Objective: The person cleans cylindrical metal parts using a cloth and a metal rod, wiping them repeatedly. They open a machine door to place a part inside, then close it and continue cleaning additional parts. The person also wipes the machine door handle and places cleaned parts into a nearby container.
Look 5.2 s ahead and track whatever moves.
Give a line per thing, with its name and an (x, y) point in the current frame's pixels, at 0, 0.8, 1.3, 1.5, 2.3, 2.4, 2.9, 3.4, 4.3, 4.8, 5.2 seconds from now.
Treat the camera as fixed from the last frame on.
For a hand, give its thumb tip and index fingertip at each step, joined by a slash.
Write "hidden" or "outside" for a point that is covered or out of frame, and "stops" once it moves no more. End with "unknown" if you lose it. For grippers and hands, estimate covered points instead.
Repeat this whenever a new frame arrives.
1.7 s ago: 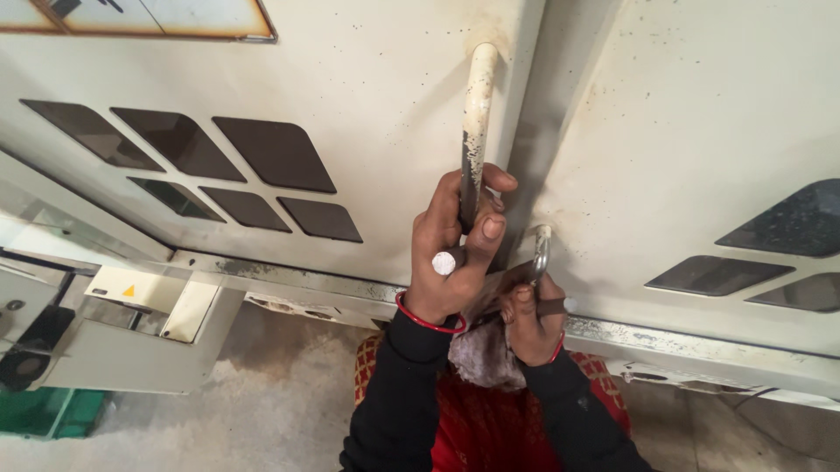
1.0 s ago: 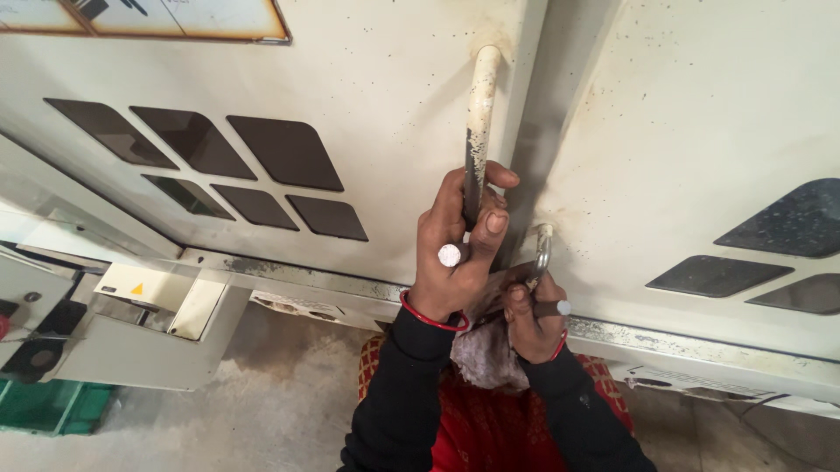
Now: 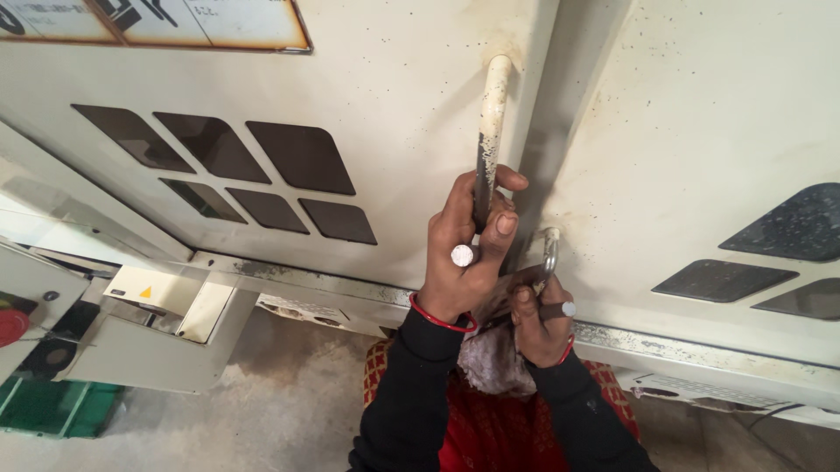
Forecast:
cream sliding machine door with warning labels: (344, 147) (348, 146) (309, 145) (287, 145) (225, 130) (211, 132) (238, 159) (289, 151) stops
cream sliding machine door with chrome handle: (715, 173) (726, 173) (754, 173) (780, 180) outside outside hidden hidden hidden hidden hidden
pale pink cloth: (496, 361) (490, 351) (512, 344) (536, 347) (743, 385) (771, 394) outside hidden hidden hidden hidden
dark unmachined metal rod: (465, 253) (465, 240) (420, 218) (415, 223) (335, 216) (325, 215) (337, 236) (516, 249) (708, 238) (775, 272) (738, 265)
dark unmachined metal rod: (553, 311) (552, 305) (561, 303) (574, 306) (808, 348) outside (809, 373) (766, 381) outside outside outside
shiny machined metal rod: hidden hidden hidden hidden (418, 89) (418, 89) (418, 89) (418, 89) (718, 249) (761, 262) (733, 253)
left hand: (514, 209)/(512, 179) (509, 203)/(513, 180) (461, 189)/(478, 180) (442, 188)/(459, 175) (326, 170)/(338, 167) (312, 170)/(323, 168) (324, 191)/(321, 174) (525, 227)/(520, 210) (746, 247)/(756, 216) (798, 277)/(771, 236) (764, 274)/(744, 227)
right hand: (523, 287)/(514, 284) (527, 283)/(516, 283) (534, 281)/(524, 283) (548, 284)/(537, 286) (780, 327)/(752, 323) (830, 339)/(804, 341) outside (767, 379)/(747, 363) outside outside outside

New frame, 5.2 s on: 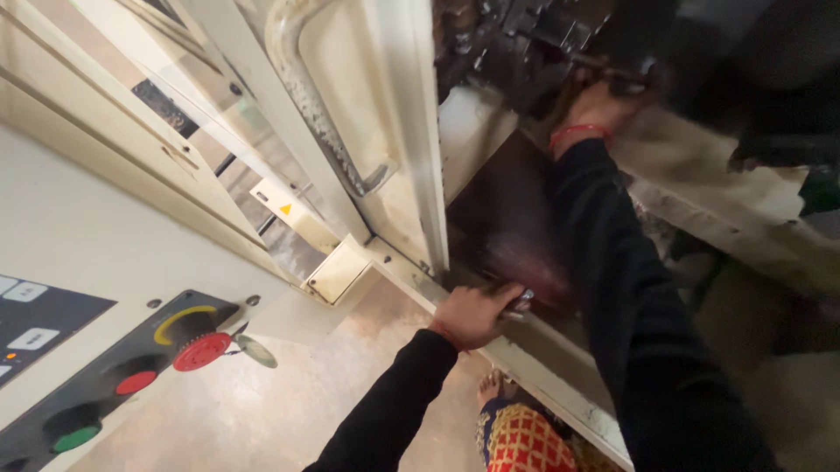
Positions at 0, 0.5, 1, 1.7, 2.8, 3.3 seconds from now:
dark unmachined metal rod: (499, 307) (511, 316) (514, 316) (501, 260) outside outside
shiny machined metal rod: (521, 302) (532, 306) (530, 305) (482, 242) outside (675, 314)
shiny machined metal rod: hidden hidden hidden hidden outside (708, 342)
left hand: (512, 322)/(522, 283) (518, 326)/(528, 286) (518, 322)/(529, 282) (503, 245)/(502, 242) outside (760, 290)/(761, 306)

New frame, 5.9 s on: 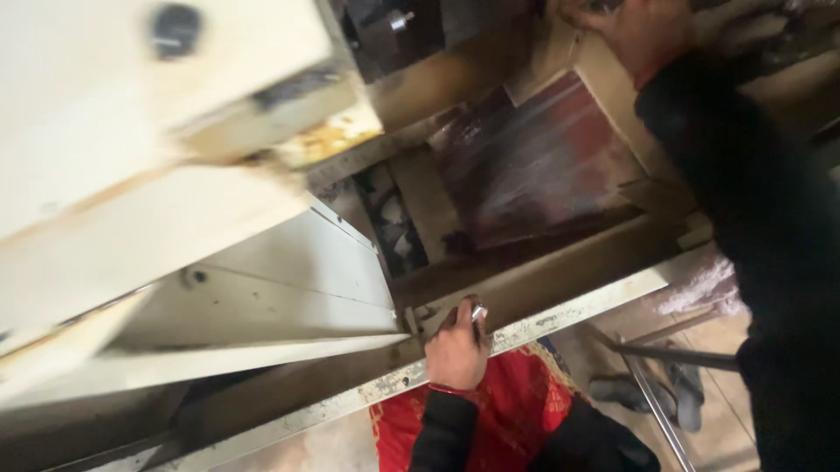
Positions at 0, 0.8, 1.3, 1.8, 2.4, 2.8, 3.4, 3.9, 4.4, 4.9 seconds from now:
cream sliding machine door with chrome handle: hidden hidden hidden hidden hidden (709, 192) (495, 185) (433, 242) (436, 226) (451, 165)
pale pink cloth: (702, 286) (702, 286) (702, 286) (702, 286) (702, 286) (647, 279) (480, 325) (447, 329) (446, 332) (463, 306)
shiny machined metal rod: (475, 319) (478, 317) (481, 321) (482, 306) (498, 278) (479, 274) (349, 389) outside outside outside
shiny machined metal rod: (480, 315) (483, 312) (486, 315) (486, 302) (501, 272) (484, 270) (354, 387) outside outside outside
left hand: (481, 317)/(474, 304) (485, 317)/(471, 302) (486, 318)/(473, 302) (487, 307)/(471, 291) (498, 279)/(487, 268) (485, 276)/(477, 265) (357, 385)/(347, 371) outside outside outside
right hand: (573, 38)/(560, 20) outside/(481, 3) outside (535, 30)/(516, 27) (743, 222)/(797, 202) (663, 221)/(751, 204) (464, 268)/(458, 271) (457, 256)/(451, 251) (447, 256)/(447, 259) (442, 265)/(442, 250)

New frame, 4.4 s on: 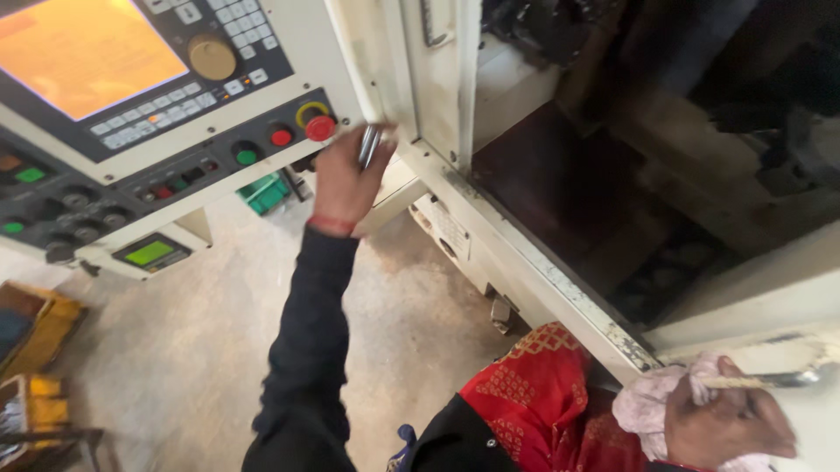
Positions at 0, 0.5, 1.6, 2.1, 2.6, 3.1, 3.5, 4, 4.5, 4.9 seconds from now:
cream sliding machine door with warning labels: (440, 72) (453, 19) (637, 159) (635, 162) (608, 143) hidden hidden hidden hidden hidden
cream sliding machine door with chrome handle: (794, 367) outside outside outside outside stops
pale pink cloth: (663, 404) (666, 407) hidden outside (640, 393) stops
shiny machined metal rod: (366, 147) (445, 45) (754, 463) (690, 417) (644, 439) (597, 451) (564, 437) (556, 431) (552, 423) (551, 425)
shiny machined metal rod: (373, 148) (452, 47) (773, 469) (713, 420) (653, 447) outside outside outside outside outside
left hand: (387, 142)/(382, 126) (473, 36)/(466, 38) outside/(789, 464) (737, 440)/(766, 434) (677, 451)/(677, 469) (645, 422)/(640, 440) (609, 411)/(605, 425) (602, 409)/(597, 420) (590, 403)/(594, 411) (589, 406)/(594, 415)
right hand: (713, 376)/(725, 381) (679, 368)/(700, 365) (672, 404)/(704, 405) (659, 394)/(693, 383) outside outside outside outside outside outside

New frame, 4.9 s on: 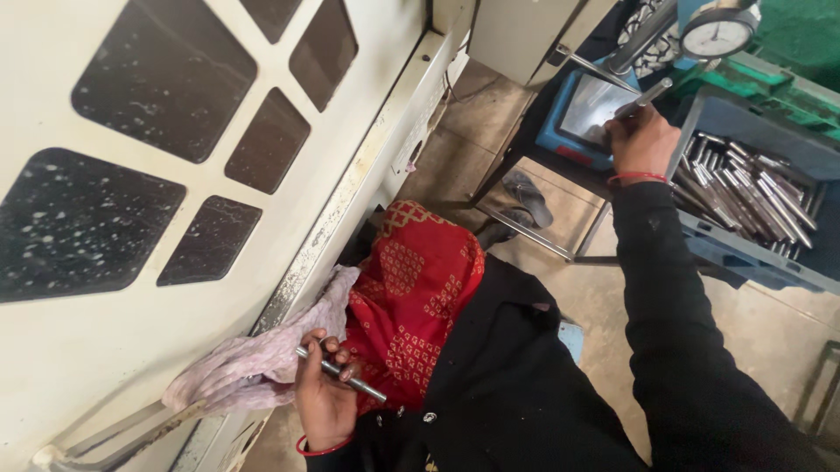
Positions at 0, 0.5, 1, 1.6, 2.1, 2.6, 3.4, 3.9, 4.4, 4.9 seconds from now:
shiny machined metal rod: (640, 102) (644, 91) (644, 88) (642, 88) (641, 89) (645, 132) (634, 116) (643, 111) (648, 91) (647, 88)
right hand: (609, 124)/(624, 118) (612, 114)/(624, 109) (612, 112)/(623, 107) (611, 108)/(621, 105) (608, 111)/(616, 108) (650, 132)/(650, 130) (607, 133)/(618, 134) (611, 128)/(623, 132) (617, 112)/(629, 112) (616, 110)/(626, 107)

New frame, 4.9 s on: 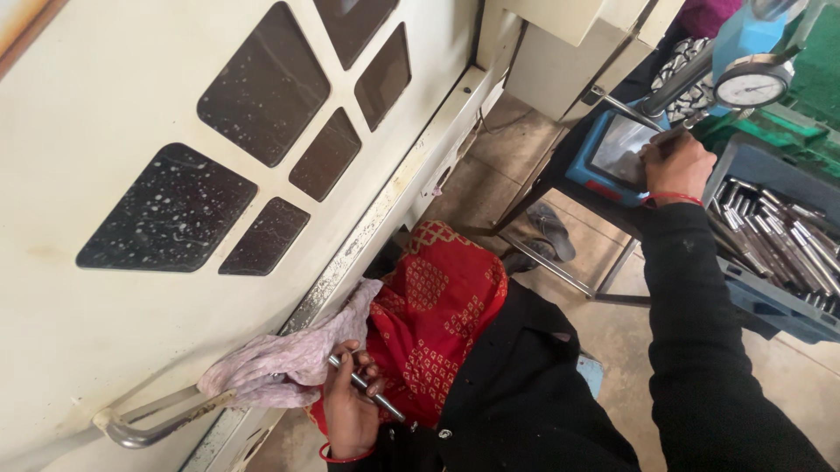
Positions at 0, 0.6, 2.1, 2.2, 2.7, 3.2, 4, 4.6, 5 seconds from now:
shiny machined metal rod: (367, 388) (369, 381) (361, 357) (352, 347) (325, 280) stops
shiny machined metal rod: (679, 131) (660, 153) (655, 153) (667, 147) (665, 154) (673, 149) (682, 131) (675, 132) (666, 180)
left hand: (344, 355)/(352, 344) (346, 350)/(354, 338) (353, 326)/(362, 310) (349, 318)/(356, 301) (341, 273)/(345, 256) (344, 272)/(347, 253) (344, 273)/(347, 254) (341, 271)/(345, 253) (336, 270)/(339, 252)
right hand: (646, 149)/(657, 147) (641, 142)/(651, 142) (639, 152)/(642, 154) (654, 146)/(659, 149) (638, 167)/(648, 164) (643, 161)/(657, 162) (650, 146)/(664, 143) (645, 143)/(662, 136) (654, 170)/(635, 169)

